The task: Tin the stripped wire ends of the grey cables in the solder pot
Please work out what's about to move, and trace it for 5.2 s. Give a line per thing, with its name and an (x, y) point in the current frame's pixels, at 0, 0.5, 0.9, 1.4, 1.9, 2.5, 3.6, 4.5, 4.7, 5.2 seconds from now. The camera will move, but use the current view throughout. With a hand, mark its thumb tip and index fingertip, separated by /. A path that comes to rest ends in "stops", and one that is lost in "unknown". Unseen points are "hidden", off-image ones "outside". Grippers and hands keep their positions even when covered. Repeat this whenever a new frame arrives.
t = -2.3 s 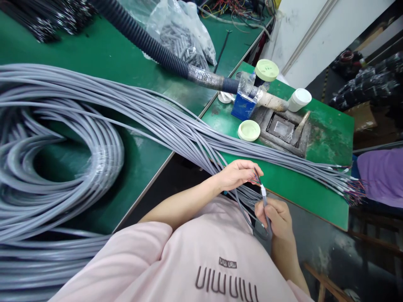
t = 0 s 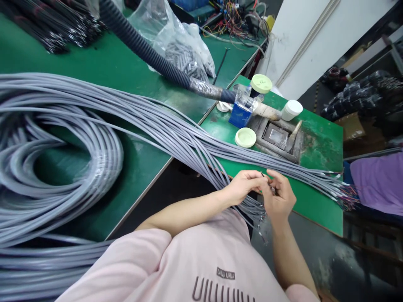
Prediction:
grey cable with stripped wire ends: (268, 193) (267, 189) (265, 183) (271, 154) (269, 196) (282, 197) (286, 197) (284, 204) (284, 173) (268, 178)
left hand: (268, 179)/(264, 184) (266, 172)/(263, 176) (259, 168)/(255, 169) (252, 164)/(252, 158) (246, 169)/(245, 169) (246, 169)/(245, 169) (246, 170)/(244, 169) (248, 169)/(248, 169) (258, 165)/(258, 163) (255, 158)/(255, 160)
right hand: (261, 183)/(266, 172) (267, 174)/(263, 176) (262, 168)/(260, 169) (259, 139)/(258, 142) (249, 134)/(254, 135) (275, 132)/(281, 135) (283, 135)/(287, 138) (285, 139)/(287, 147) (276, 151)/(274, 156) (260, 173)/(257, 170)

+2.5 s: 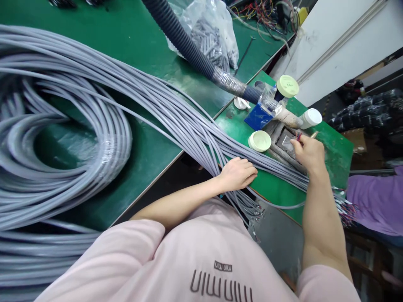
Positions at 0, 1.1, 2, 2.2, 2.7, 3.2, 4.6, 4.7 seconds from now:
grey cable with stripped wire ends: (286, 207) (288, 206) (291, 216) (301, 189) (285, 193) (271, 193) (267, 215) (268, 215)
left hand: (257, 176)/(255, 174) (257, 176)/(254, 174) (260, 176)/(258, 176) (275, 176)/(272, 172) (276, 170)/(274, 172) (274, 178)/(279, 177) (274, 190)/(269, 194) (274, 194)/(270, 196)
right hand: (291, 141)/(295, 145) (296, 144)/(299, 148) (303, 152)/(302, 159) (297, 165)/(292, 169) (277, 186)/(273, 181) (273, 181)/(275, 178) (269, 181)/(268, 173) (270, 181)/(265, 175)

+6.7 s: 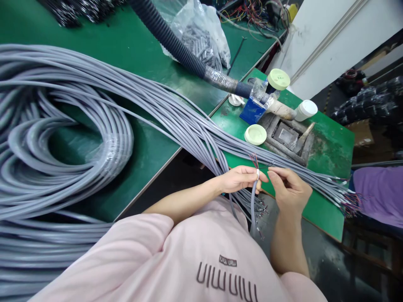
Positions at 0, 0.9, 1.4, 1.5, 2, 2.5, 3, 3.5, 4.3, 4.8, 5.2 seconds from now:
grey cable with stripped wire ends: (253, 201) (260, 205) (261, 205) (261, 205) (256, 201) (255, 202) (339, 197) (321, 166) (298, 162) (332, 157) (330, 158)
left hand: (257, 176)/(266, 182) (264, 179)/(268, 182) (267, 178)/(268, 181) (265, 176)/(265, 181) (260, 174)/(268, 178) (260, 166)/(266, 169) (261, 164)/(264, 165) (245, 154)/(249, 152) stops
right hand: (270, 172)/(269, 170) (262, 171)/(260, 166) (263, 168)/(261, 165) (264, 168)/(262, 165) (280, 170)/(280, 170) (260, 188)/(259, 182) (304, 149)/(298, 139) (271, 121)/(269, 121) (255, 123)/(254, 124) (295, 122)/(292, 121) (299, 124)/(297, 124)

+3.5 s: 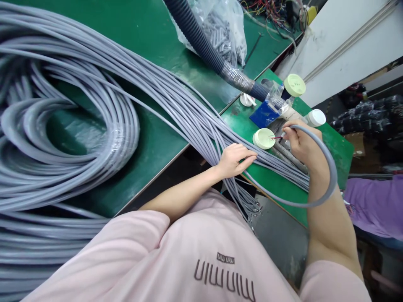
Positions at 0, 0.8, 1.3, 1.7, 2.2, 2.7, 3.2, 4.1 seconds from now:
grey cable with stripped wire ends: (332, 180) (307, 173) (339, 172) (334, 171) (330, 170) (331, 175) (287, 225) (267, 221)
left hand: (255, 159)/(258, 157) (256, 160)/(257, 157) (255, 161)/(257, 158) (255, 161)/(257, 158) (256, 162)/(257, 158) (256, 161)/(257, 158) (277, 175)/(280, 180) (276, 189)/(274, 194)
right hand: (285, 129)/(282, 129) (267, 128)/(265, 129) (307, 132)/(303, 131) (309, 134)/(306, 133) (305, 135)/(302, 133) (308, 136)/(304, 135) (279, 199)/(279, 193) (267, 212)/(262, 209)

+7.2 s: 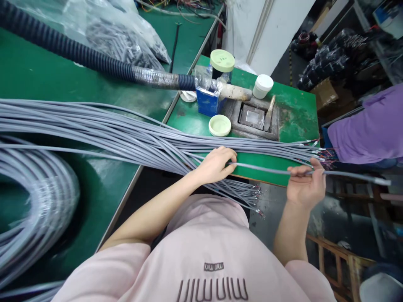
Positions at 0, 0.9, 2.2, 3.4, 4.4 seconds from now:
grey cable with stripped wire ends: (268, 169) (248, 198) (246, 198) (242, 195) (244, 200)
left hand: (236, 166)/(237, 165) (247, 180)/(245, 181) (237, 159)/(239, 159) (237, 157)/(238, 157) (243, 173)/(246, 172)
right hand: (319, 168)/(311, 160) (249, 203)/(237, 202) (244, 183)/(238, 189) (239, 183)/(233, 188) (248, 174)/(246, 179)

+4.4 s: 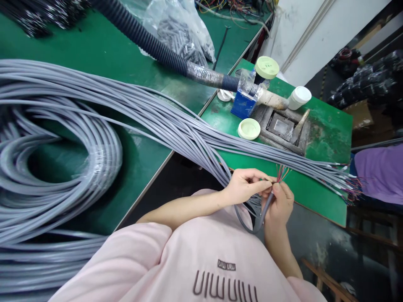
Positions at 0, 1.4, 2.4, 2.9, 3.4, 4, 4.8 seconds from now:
grey cable with stripped wire ends: (266, 210) (286, 184) (303, 178) (303, 176) (304, 176) (304, 180) (281, 207)
left hand: (272, 182)/(272, 181) (250, 161)/(251, 160) (249, 162)/(250, 161) (249, 163)/(250, 161) (249, 163)/(250, 161) (248, 163)/(250, 161) (282, 163)/(280, 160)
right hand: (273, 184)/(269, 189) (259, 124)/(262, 130) (292, 124)/(295, 129) (294, 126)/(296, 128) (293, 126)/(295, 128) (293, 126)/(296, 130) (281, 173)/(278, 161)

